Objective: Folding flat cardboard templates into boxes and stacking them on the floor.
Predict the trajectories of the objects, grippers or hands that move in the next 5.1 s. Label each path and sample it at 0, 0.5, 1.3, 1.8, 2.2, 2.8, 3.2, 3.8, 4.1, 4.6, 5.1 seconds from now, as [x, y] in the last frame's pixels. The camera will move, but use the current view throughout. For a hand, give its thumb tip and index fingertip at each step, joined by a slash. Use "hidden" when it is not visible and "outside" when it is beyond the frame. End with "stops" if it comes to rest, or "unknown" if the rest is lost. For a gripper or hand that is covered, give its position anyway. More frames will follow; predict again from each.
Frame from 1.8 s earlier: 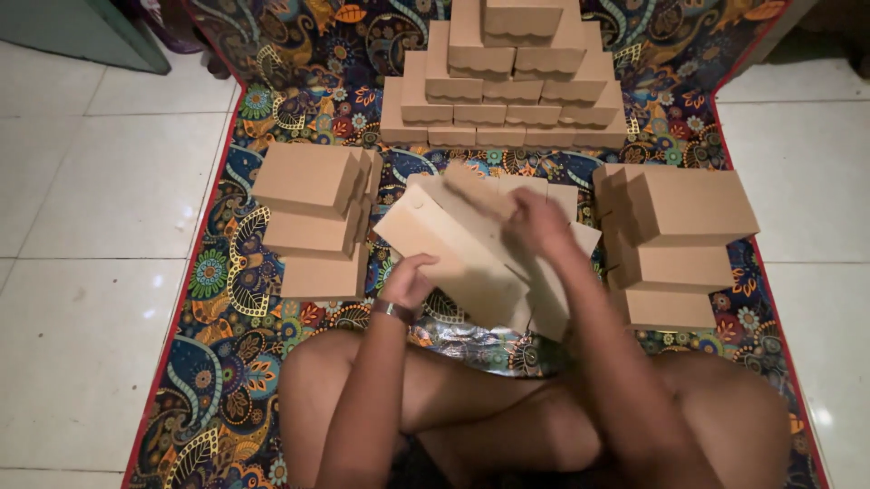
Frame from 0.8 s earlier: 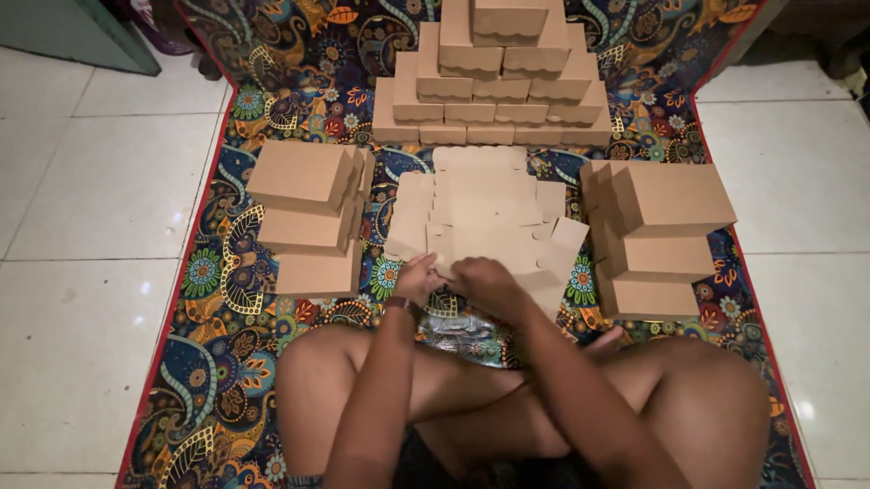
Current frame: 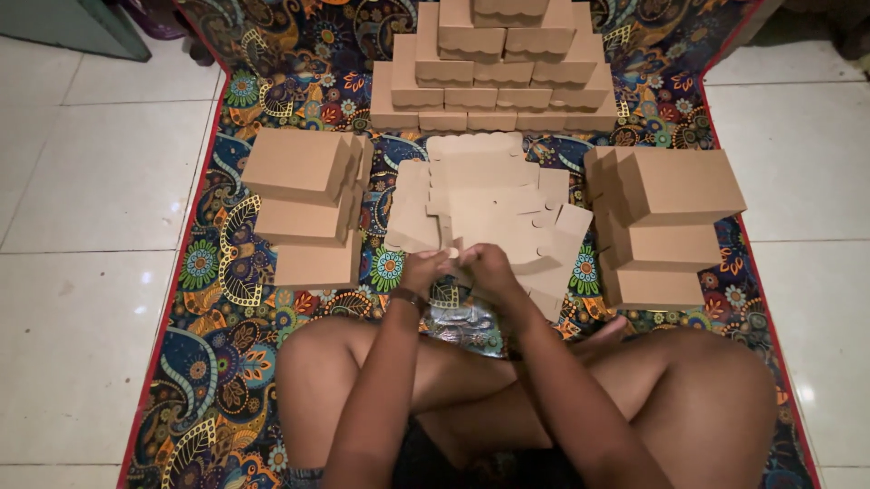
brown cardboard box template: [487, 206] [488, 205] [487, 212] [470, 201] [461, 206] [460, 202] [459, 201] [454, 217] [466, 217] [514, 210] [506, 214]
left hand: [448, 249]/[441, 251] [454, 254]/[445, 254] [461, 254]/[453, 253] [456, 241]/[433, 214] [476, 252]/[475, 253] [469, 253]/[473, 244] [472, 249]/[473, 246] [442, 232]/[409, 216] [460, 236]/[455, 240] [495, 255]/[492, 259] [454, 243]/[458, 252]
right hand: [464, 260]/[460, 264] [464, 259]/[460, 261] [458, 263]/[459, 261] [501, 258]/[510, 257] [501, 246]/[512, 246] [477, 247]/[479, 258] [483, 248]/[481, 252] [489, 273]/[494, 268] [505, 223]/[513, 220] [526, 218]/[524, 208] [472, 244]/[470, 244]

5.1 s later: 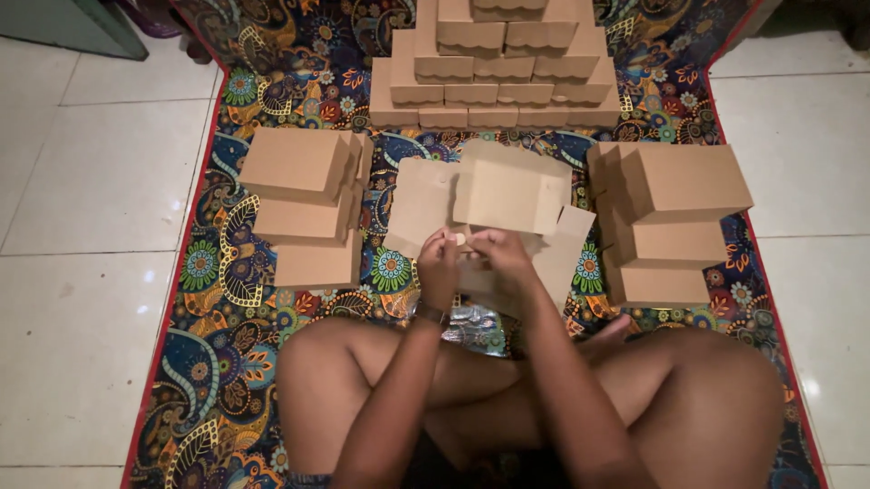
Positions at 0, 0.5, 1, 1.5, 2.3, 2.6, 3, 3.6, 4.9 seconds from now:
brown cardboard box template: [506, 211] [501, 213] [498, 213] [500, 213] [487, 221] [485, 220] [451, 210] [438, 218] [427, 218]
left hand: [453, 240]/[458, 249] [452, 241]/[454, 245] [449, 240]/[450, 244] [457, 243]/[456, 247] [467, 240]/[449, 246] [464, 241]/[456, 250] [431, 246]/[435, 248] [435, 219]/[429, 225] [466, 244]/[463, 228]
right hand: [472, 240]/[470, 240] [461, 251]/[462, 249] [464, 252]/[463, 251] [464, 249]/[464, 248] [459, 252]/[462, 248] [462, 246]/[460, 248] [485, 230]/[495, 227] [449, 246]/[468, 214] [480, 237]/[477, 240]

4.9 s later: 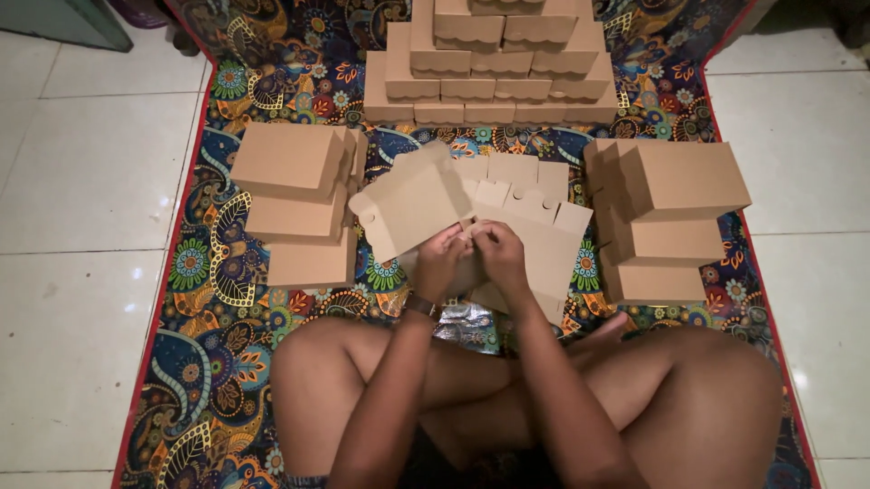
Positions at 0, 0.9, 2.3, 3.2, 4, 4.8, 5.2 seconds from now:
brown cardboard box template: [421, 215] [446, 223] [495, 279] [493, 273] [493, 262] [504, 270] [494, 266]
left hand: [461, 240]/[458, 225] [482, 259]/[483, 242] [479, 252]/[479, 244] [460, 240]/[464, 239] [466, 244]/[470, 243] [474, 252]/[461, 223] [450, 241]/[446, 219]
right hand: [475, 234]/[473, 236] [476, 255]/[480, 253] [499, 234]/[495, 242] [469, 250]/[469, 250] [473, 246]/[474, 249] [472, 251]/[477, 245] [474, 243]/[480, 254]

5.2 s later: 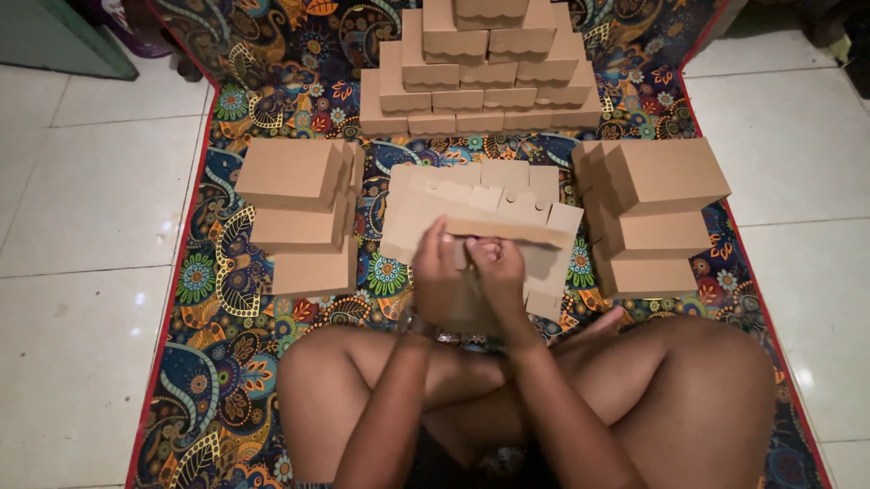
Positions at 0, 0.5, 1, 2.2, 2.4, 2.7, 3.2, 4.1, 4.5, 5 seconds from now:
brown cardboard box template: [492, 261] [458, 260] [449, 256] [434, 248] [434, 247] [432, 247] [441, 244] [467, 235] [466, 239] [475, 256]
left hand: [449, 238]/[444, 217] [416, 228]/[386, 214] [464, 242]/[454, 237] [461, 246]/[466, 234] [461, 247]/[465, 236] [460, 246]/[455, 232] [478, 254]/[474, 231] [431, 235]/[410, 204] [420, 241]/[420, 217] [431, 260]/[445, 243]
right hand: [472, 240]/[479, 250] [505, 231]/[500, 230] [482, 238]/[479, 236] [470, 241]/[471, 242] [470, 242]/[472, 242] [467, 243]/[470, 239] [468, 244]/[476, 241] [512, 215]/[514, 180] [515, 232]/[500, 201] [518, 267]/[503, 238]

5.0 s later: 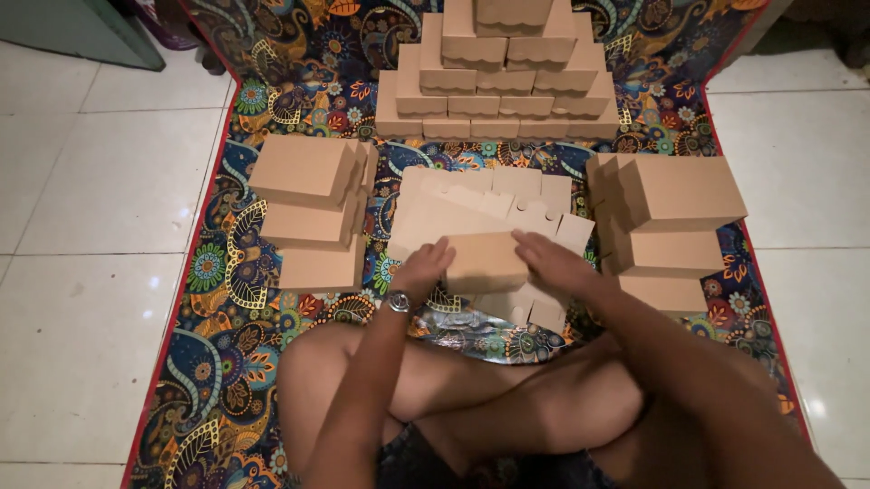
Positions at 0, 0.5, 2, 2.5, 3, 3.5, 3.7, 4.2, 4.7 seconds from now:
brown cardboard box template: [485, 261] [483, 264] [487, 232] outside outside outside outside outside outside
left hand: [440, 262]/[456, 246] [453, 294]/[470, 253] [455, 247]/[441, 215] [459, 257]/[450, 240] [461, 290]/[474, 258] [465, 291]/[478, 263] [467, 291]/[479, 265] [476, 267]/[478, 257] [471, 247]/[467, 242]
right hand: [528, 275]/[515, 244] [516, 288]/[499, 258] [529, 221]/[537, 183] outside/[589, 0] outside outside outside [513, 220]/[510, 192] [493, 280]/[500, 265]

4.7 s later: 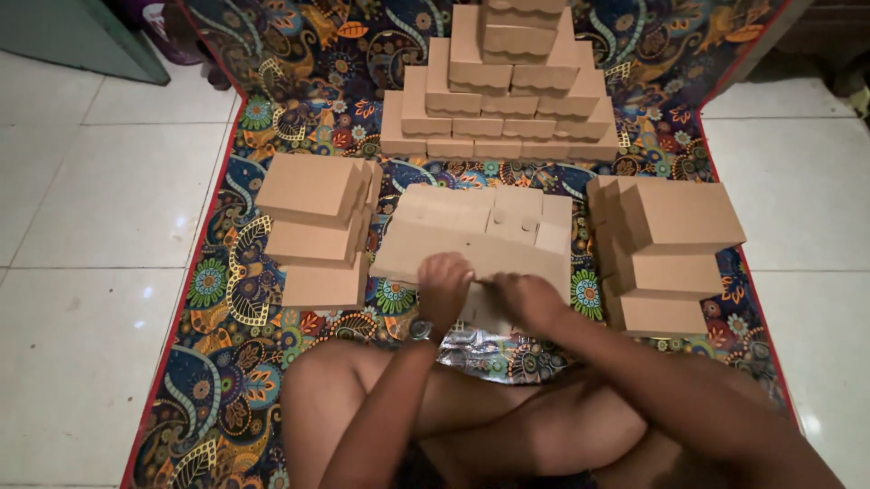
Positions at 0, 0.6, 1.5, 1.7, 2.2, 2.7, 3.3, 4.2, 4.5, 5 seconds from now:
brown cardboard box template: [476, 255] [490, 237] [477, 243] [477, 245] [477, 254] [477, 268] [474, 277] [472, 293] [475, 293] [477, 314]
left hand: [476, 271]/[472, 266] [453, 268]/[463, 255] [473, 275]/[471, 251] [486, 290]/[477, 263] [435, 260]/[429, 251] [458, 285]/[461, 272] [448, 269]/[430, 253] [464, 294]/[450, 262] [458, 266]/[449, 250] [451, 288]/[434, 258]
right hand: [498, 305]/[504, 290] [483, 275]/[470, 262] [487, 292]/[489, 264] [479, 304]/[485, 273] [526, 264]/[524, 259] [494, 280]/[492, 266] [500, 275]/[520, 259] [496, 289]/[492, 275] [511, 256]/[508, 260] [505, 275]/[519, 251]

